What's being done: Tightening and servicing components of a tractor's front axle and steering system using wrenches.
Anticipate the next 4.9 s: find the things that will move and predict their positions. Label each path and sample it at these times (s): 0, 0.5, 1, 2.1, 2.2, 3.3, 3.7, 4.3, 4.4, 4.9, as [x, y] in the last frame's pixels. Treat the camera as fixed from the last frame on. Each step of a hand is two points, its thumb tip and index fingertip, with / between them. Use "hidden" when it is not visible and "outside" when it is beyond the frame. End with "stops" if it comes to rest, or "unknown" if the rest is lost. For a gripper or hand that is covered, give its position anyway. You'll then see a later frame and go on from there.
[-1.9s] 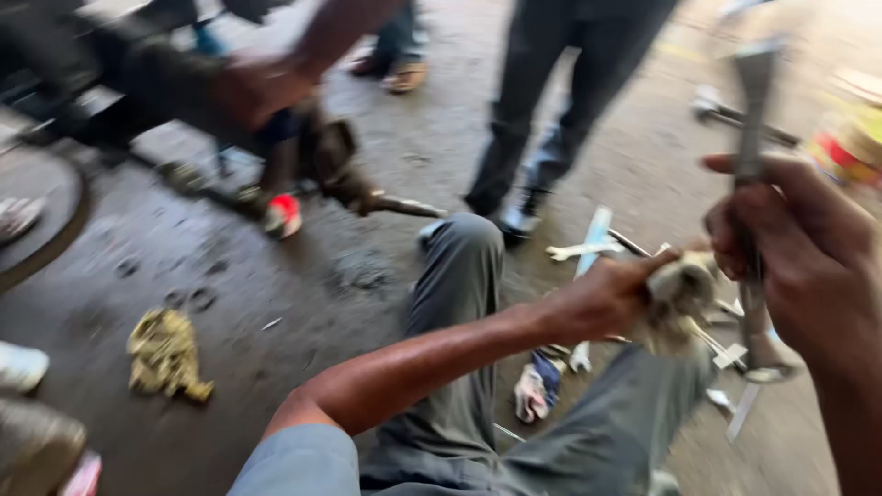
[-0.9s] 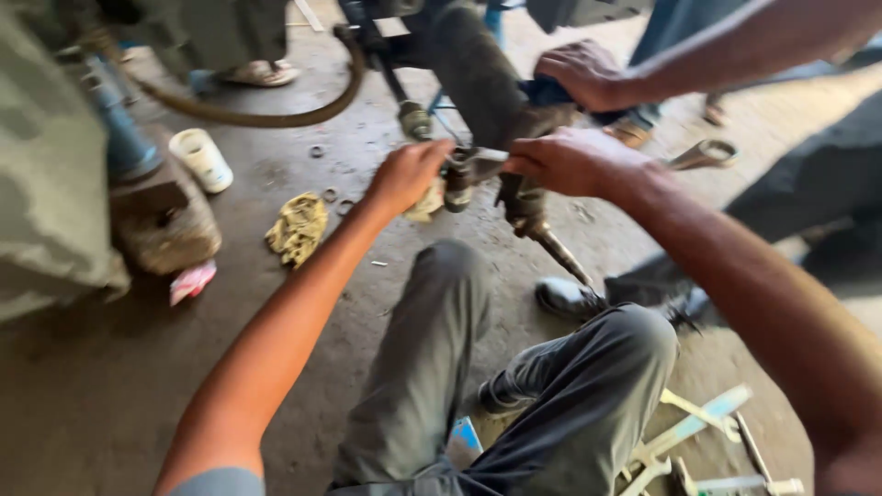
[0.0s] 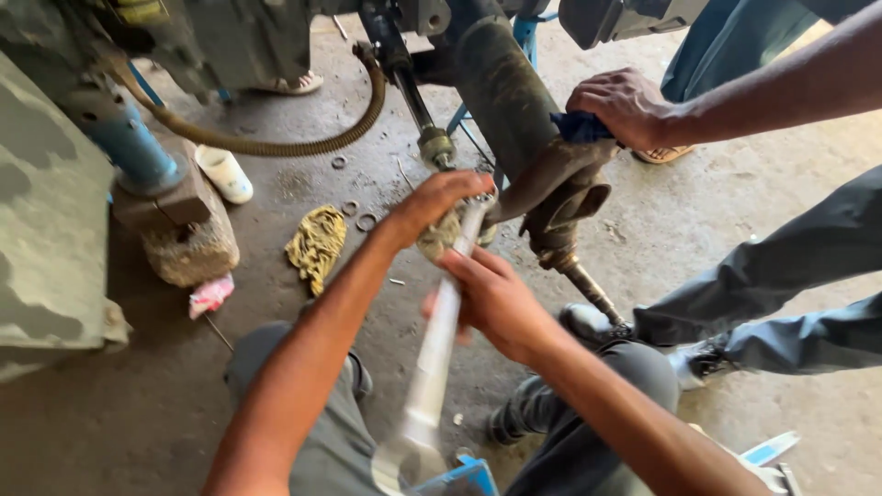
long double-ended ring spanner: [438, 338] [570, 321] [563, 328] [548, 335] [382, 297] [483, 342] [618, 229] [527, 327] [531, 326] [616, 215]
small off-white rag: [441, 237] [459, 234] [457, 238] [458, 238] [472, 232] [442, 227] [452, 229] [455, 231] [453, 236] [467, 232]
left hand: [484, 178]/[492, 194] [485, 190]/[496, 191] [484, 197]/[496, 203] [486, 195]/[499, 198] [487, 190]/[492, 202] [487, 180]/[498, 194] [482, 186]/[496, 192] [483, 188]/[497, 197] [483, 185]/[495, 196] [483, 177]/[495, 189]
right hand: [451, 250]/[436, 258] [529, 250]/[506, 260] [514, 254]/[490, 259] [507, 255]/[487, 259] [428, 236]/[414, 244] [468, 245]/[457, 257] [560, 203]/[538, 216] [492, 256]/[479, 256] [484, 271]/[477, 260] [568, 225]/[565, 215]

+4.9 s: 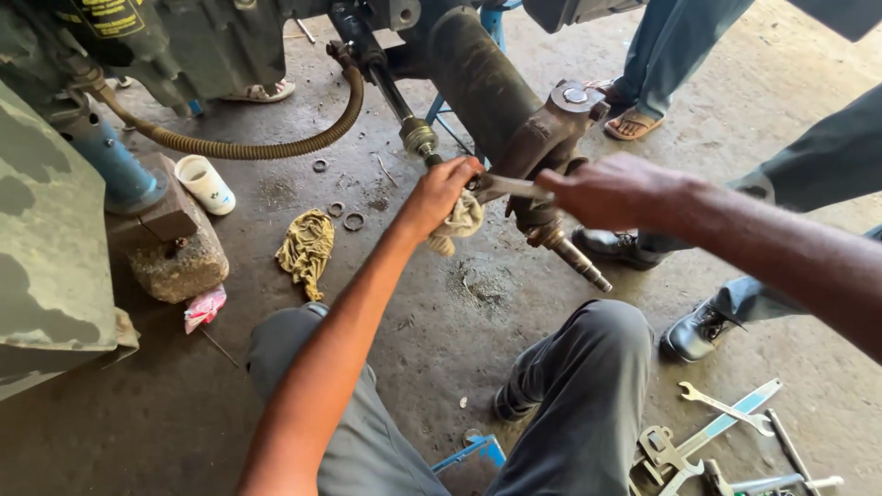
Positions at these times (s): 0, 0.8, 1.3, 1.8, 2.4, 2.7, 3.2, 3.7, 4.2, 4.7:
long double-ended ring spanner: [606, 193] [615, 166] [614, 174] [621, 252] [592, 170] [579, 153] [595, 183] [611, 190] [604, 261] [602, 189]
small off-white rag: [459, 222] [459, 197] [603, 178] [515, 280] [476, 306] [457, 319] stops
left hand: [472, 164]/[484, 175] [470, 148]/[481, 160] [589, 146]/[607, 151] [491, 216]/[530, 229] [520, 161]/[534, 164] [506, 152]/[531, 147] [505, 157]/[534, 167] [599, 176]/[611, 194] [528, 206]/[554, 212] [536, 176]/[555, 178]
right hand: [560, 206]/[556, 196] [691, 141]/[681, 160] [765, 132]/[750, 170] [790, 275]/[756, 316] [731, 111]/[727, 155] [704, 84]/[699, 120] [747, 138]/[722, 174] [767, 179]/[743, 221] [766, 302]/[735, 340] [742, 140]/[733, 186]

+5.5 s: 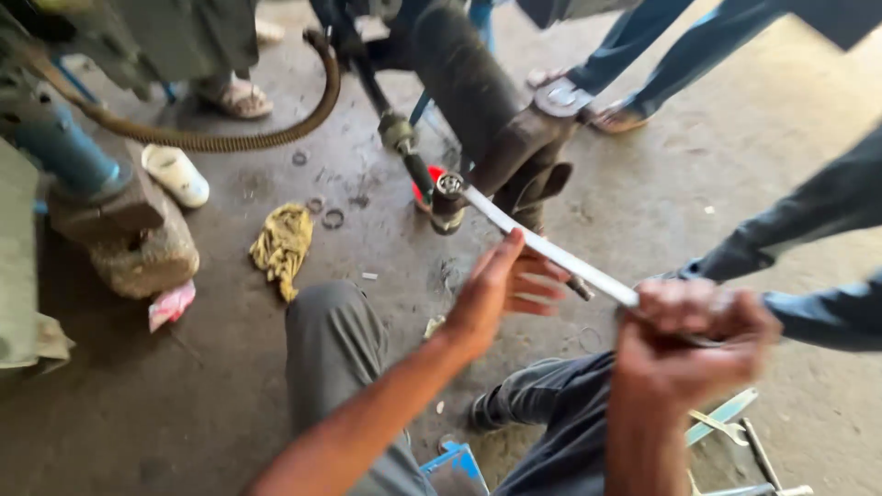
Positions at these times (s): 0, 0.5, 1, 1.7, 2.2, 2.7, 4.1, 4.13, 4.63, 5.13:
long double-ended ring spanner: [586, 273] hidden hidden [609, 163] [618, 225] [618, 161] [630, 178] [628, 181] [670, 161] [622, 143]
left hand: [509, 227]/[533, 246] [397, 154]/[431, 150] [435, 154]/[451, 155] [669, 162]/[654, 147] [626, 201]/[611, 206] [644, 156]/[624, 167] [669, 136]/[639, 163] [668, 146]/[641, 172] [645, 171]/[624, 175] [466, 146]/[476, 151]

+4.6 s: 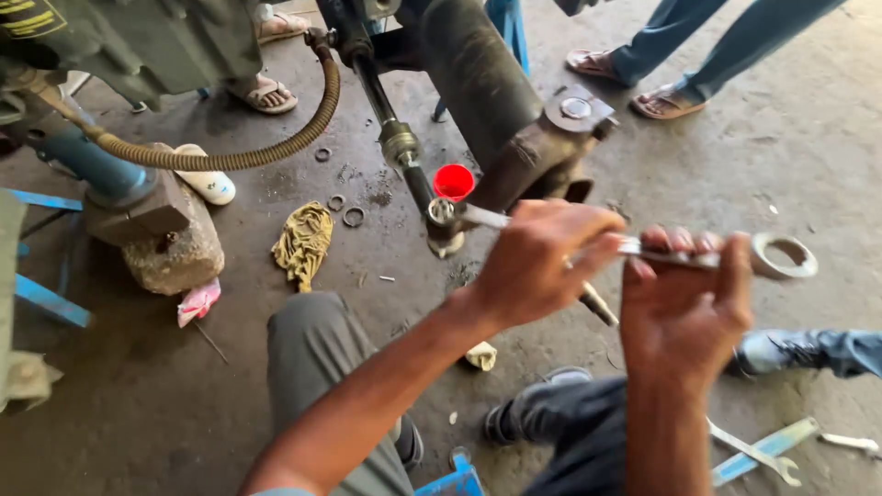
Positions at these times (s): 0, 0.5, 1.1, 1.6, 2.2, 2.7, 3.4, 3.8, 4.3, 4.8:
long double-ended ring spanner: [620, 245] [618, 175] [469, 257] [333, 308] [337, 293] [337, 293] [337, 293] [343, 300] [354, 299] [344, 213]
left hand: [611, 238]/[592, 236] [430, 187]/[444, 190] [332, 242]/[354, 223] [348, 297]/[354, 298] [383, 304]/[382, 298] [386, 312]/[387, 308] [387, 323]/[381, 337] [381, 325]/[377, 336] [387, 320]/[387, 329] [336, 309]/[341, 305]
right hand: [739, 245]/[704, 259] [744, 206]/[733, 223] [577, 246]/[552, 252] [351, 361]/[355, 326] [386, 326]/[387, 314] [372, 328]/[374, 320] [411, 334]/[418, 329] [406, 333]/[413, 331] [398, 351]/[413, 341] [352, 252]/[376, 239]

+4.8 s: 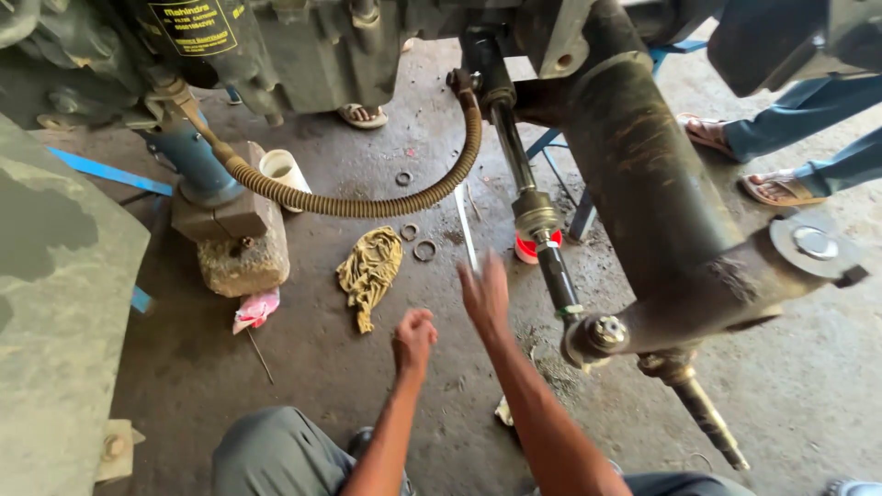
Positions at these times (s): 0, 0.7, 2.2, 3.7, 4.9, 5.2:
long double-ended ring spanner: [464, 227] [397, 84] stops
small metal cotter pin: hidden [499, 327] [615, 300] [598, 279] hidden hidden
left hand: [428, 322]/[433, 317] [496, 342]/[488, 331] [595, 274]/[602, 275] [606, 277]/[603, 273] outside outside
right hand: [464, 269]/[489, 260] [515, 352]/[506, 343] [643, 309]/[645, 300] [620, 320]/[635, 287] outside outside

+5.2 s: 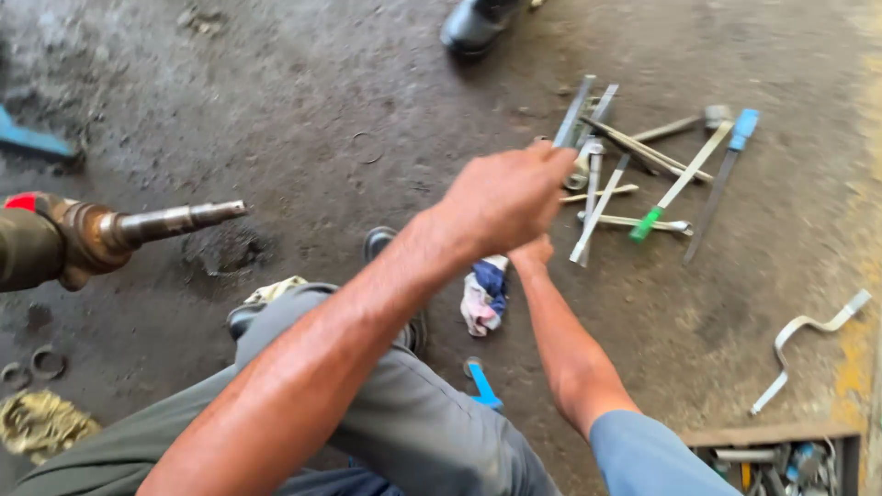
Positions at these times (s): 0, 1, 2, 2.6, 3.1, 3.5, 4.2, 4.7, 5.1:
open-ended spanner: [448, 262] [267, 150] outside outside outside outside outside outside outside
left hand: [549, 192]/[553, 175] [2, 375]/outside outside outside outside outside outside outside outside
right hand: [508, 221]/[520, 222] [309, 278]/[252, 224] outside outside outside outside outside outside outside

